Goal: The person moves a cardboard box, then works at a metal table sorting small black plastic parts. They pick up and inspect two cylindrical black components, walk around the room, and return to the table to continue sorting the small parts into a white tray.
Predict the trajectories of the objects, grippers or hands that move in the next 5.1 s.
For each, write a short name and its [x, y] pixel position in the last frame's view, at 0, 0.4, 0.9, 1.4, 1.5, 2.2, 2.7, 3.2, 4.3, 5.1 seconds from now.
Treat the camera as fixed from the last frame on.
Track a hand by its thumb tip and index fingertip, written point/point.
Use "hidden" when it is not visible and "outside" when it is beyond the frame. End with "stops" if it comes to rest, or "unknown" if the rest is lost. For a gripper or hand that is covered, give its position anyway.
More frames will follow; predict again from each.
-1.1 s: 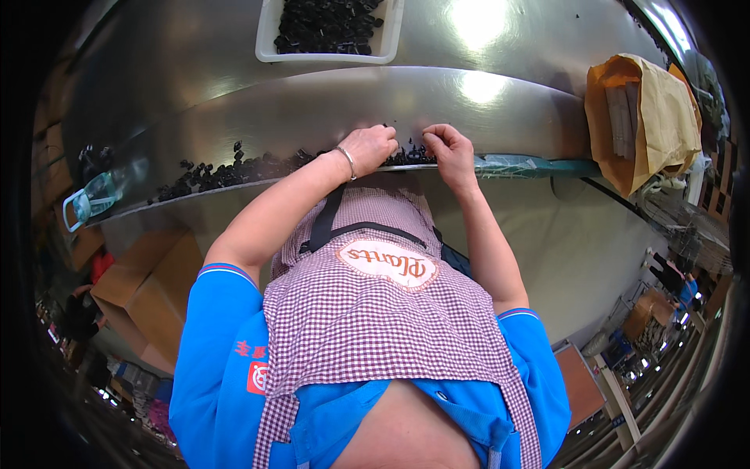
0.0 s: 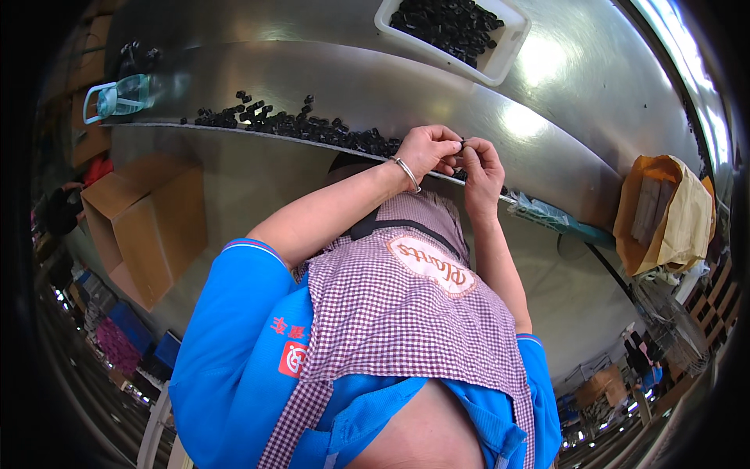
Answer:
small black plastic part: [462, 144] [415, 103] hidden hidden hidden hidden hidden hidden hidden hidden
left hand: [459, 145]/[463, 143] [411, 104]/[415, 98] [298, 87]/[297, 74] [463, 169]/[469, 166] [459, 165]/[464, 162] [473, 135]/[475, 135] [466, 144]/[469, 140] [350, 86]/[348, 83] [199, 110]/[197, 105] [419, 27]/[422, 1]
right hand: [468, 148]/[467, 146] [475, 138]/[473, 130] [480, 174]/[484, 170] [477, 158]/[478, 157] [472, 151]/[473, 151] [481, 144]/[482, 144] [477, 144]/[477, 146] [508, 182]/[510, 178] [461, 172]/[467, 170] [462, 162]/[464, 158]

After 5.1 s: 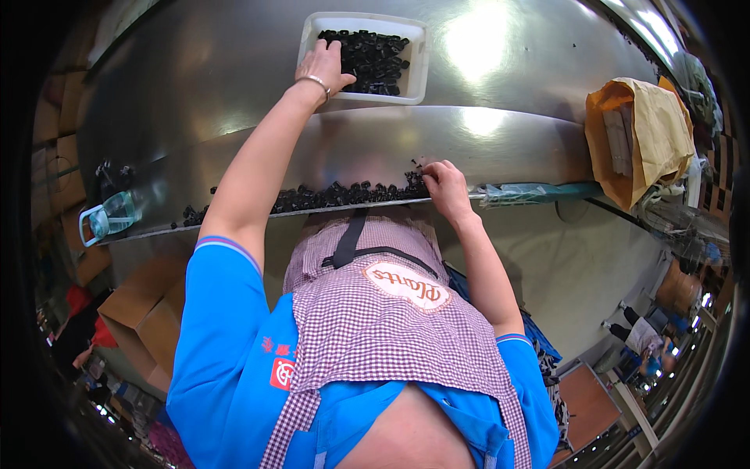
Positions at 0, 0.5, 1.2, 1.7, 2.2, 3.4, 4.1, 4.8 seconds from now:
handful of small black plastic parts: hidden [344, 49] [342, 61] [368, 113] [391, 164] [391, 164] [391, 164] hidden
left hand: [345, 73]/[338, 48] [344, 54]/[350, 50] [350, 46]/[355, 43] [400, 142]/[404, 141] [381, 162]/[385, 155] [333, 182]/[335, 176] [325, 156]/[328, 154] [409, 154]/[411, 151]
right hand: [427, 177]/[428, 173] [431, 171]/[432, 176] [432, 161]/[429, 156] [438, 165]/[434, 160] [437, 176]/[435, 173] [394, 180]/[391, 174] [416, 160]/[417, 159] [424, 152]/[424, 150]

